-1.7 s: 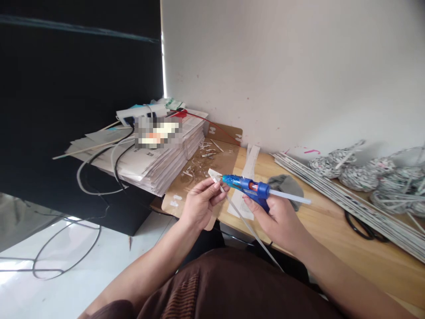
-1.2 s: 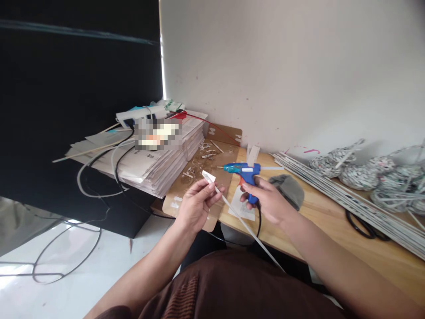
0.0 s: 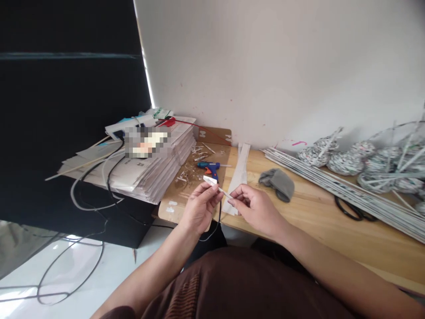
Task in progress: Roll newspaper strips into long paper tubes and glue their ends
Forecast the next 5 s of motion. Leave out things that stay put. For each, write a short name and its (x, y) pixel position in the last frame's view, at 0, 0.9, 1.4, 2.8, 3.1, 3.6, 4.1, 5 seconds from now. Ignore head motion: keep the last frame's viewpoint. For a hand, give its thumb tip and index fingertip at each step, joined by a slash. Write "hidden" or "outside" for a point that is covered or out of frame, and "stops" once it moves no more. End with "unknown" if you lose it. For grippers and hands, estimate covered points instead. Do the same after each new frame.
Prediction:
long rolled paper tube: (244, 207) (252, 218) (255, 221) (263, 235) (257, 229) (256, 222) (249, 213) (246, 207)
left hand: (218, 187)/(213, 186) (226, 196)/(221, 194) (229, 196)/(225, 195) (226, 196)/(227, 193) (223, 193)/(223, 191) (230, 197)/(234, 197) (221, 190)/(223, 188) (241, 206)/(242, 205)
right hand: (229, 201)/(232, 202) (238, 211)/(242, 217) (240, 213)/(242, 221) (245, 214)/(249, 231) (242, 215)/(240, 225) (240, 215)/(241, 221) (247, 214)/(244, 224) (256, 213)/(256, 214)

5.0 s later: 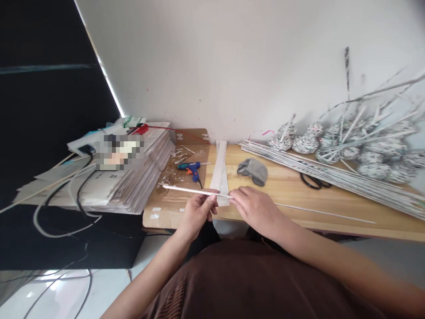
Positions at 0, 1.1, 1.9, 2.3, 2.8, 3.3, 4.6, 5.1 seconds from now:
long rolled paper tube: (222, 196) (222, 169) (231, 162) (230, 156) (243, 169) (242, 162) (239, 171) (236, 174)
left hand: (216, 196)/(219, 195) (238, 170)/(243, 175) (233, 150)/(243, 162) (234, 146)/(243, 164) (239, 148)/(246, 163) (247, 145)/(250, 162) (271, 178)/(264, 179) (274, 185)/(266, 182)
right hand: (232, 200)/(233, 201) (252, 191)/(252, 199) (256, 187)/(255, 200) (258, 187)/(261, 196) (259, 191)/(263, 200) (265, 188)/(261, 200) (275, 188)/(270, 186) (275, 192)/(270, 193)

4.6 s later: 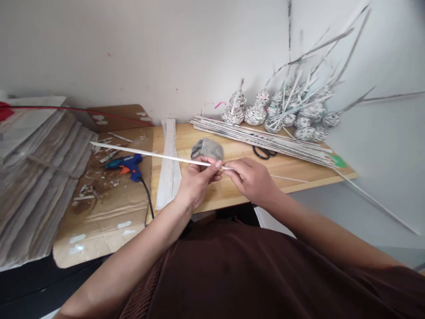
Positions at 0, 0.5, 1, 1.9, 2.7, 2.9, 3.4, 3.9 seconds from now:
long rolled paper tube: (186, 160) (184, 164) (183, 162) (199, 171) (188, 176) (188, 172) (193, 170) (199, 170)
left hand: (222, 163)/(216, 164) (226, 170)/(219, 167) (223, 170)/(219, 170) (229, 182)/(225, 181) (224, 186)/(220, 186) (220, 183)/(217, 183) (213, 176)/(212, 176) (216, 176)/(215, 175)
right hand: (229, 172)/(224, 169) (229, 176)/(225, 177) (225, 177)/(226, 180) (231, 185)/(231, 198) (227, 192)/(225, 206) (223, 189)/(222, 202) (225, 184)/(223, 204) (226, 180)/(227, 197)

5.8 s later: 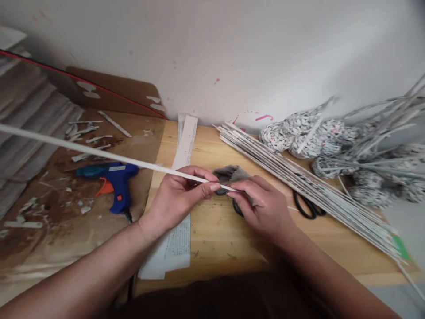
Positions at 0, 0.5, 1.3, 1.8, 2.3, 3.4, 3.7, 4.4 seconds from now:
long rolled paper tube: (149, 166) (158, 169) (166, 165) (160, 163) (153, 160) (156, 167) (162, 168) (165, 168)
right hand: (232, 195)/(227, 191) (237, 194)/(235, 196) (240, 196)/(239, 200) (239, 197)/(237, 201) (237, 197)/(237, 198) (236, 196)/(238, 201) stops

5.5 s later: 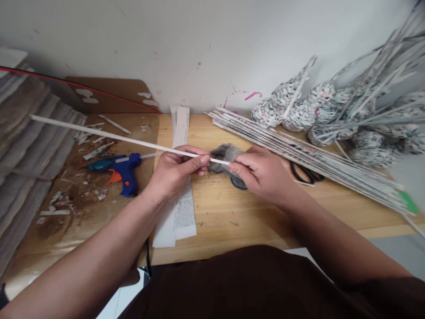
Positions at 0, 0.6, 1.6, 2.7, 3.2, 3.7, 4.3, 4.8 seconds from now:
long rolled paper tube: (163, 148) (162, 148) (145, 156) (160, 158) (146, 146) (147, 154) (165, 150) (176, 149)
left hand: (211, 159)/(208, 156) (211, 160)/(208, 157) (218, 171)/(215, 166) (217, 167)/(214, 163) (210, 159)/(208, 156) (217, 167)/(214, 160) (208, 158)/(206, 156) (204, 155)/(203, 152)
right hand: (230, 166)/(236, 174) (232, 167)/(233, 170) (226, 171)/(231, 179) (229, 170)/(231, 171) (233, 165)/(231, 166) (231, 167)/(229, 170) (233, 164)/(234, 168) (234, 164)/(236, 165)

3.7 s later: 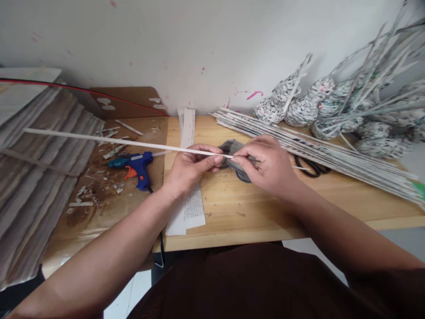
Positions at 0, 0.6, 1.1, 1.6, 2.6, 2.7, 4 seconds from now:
long rolled paper tube: (161, 147) (177, 144) (186, 143) (186, 143) (194, 150) (193, 149) (204, 152)
left hand: (223, 157)/(220, 153) (215, 149)/(212, 148) (211, 146)/(210, 145) (212, 147)/(211, 146) (218, 154)/(218, 152) stops

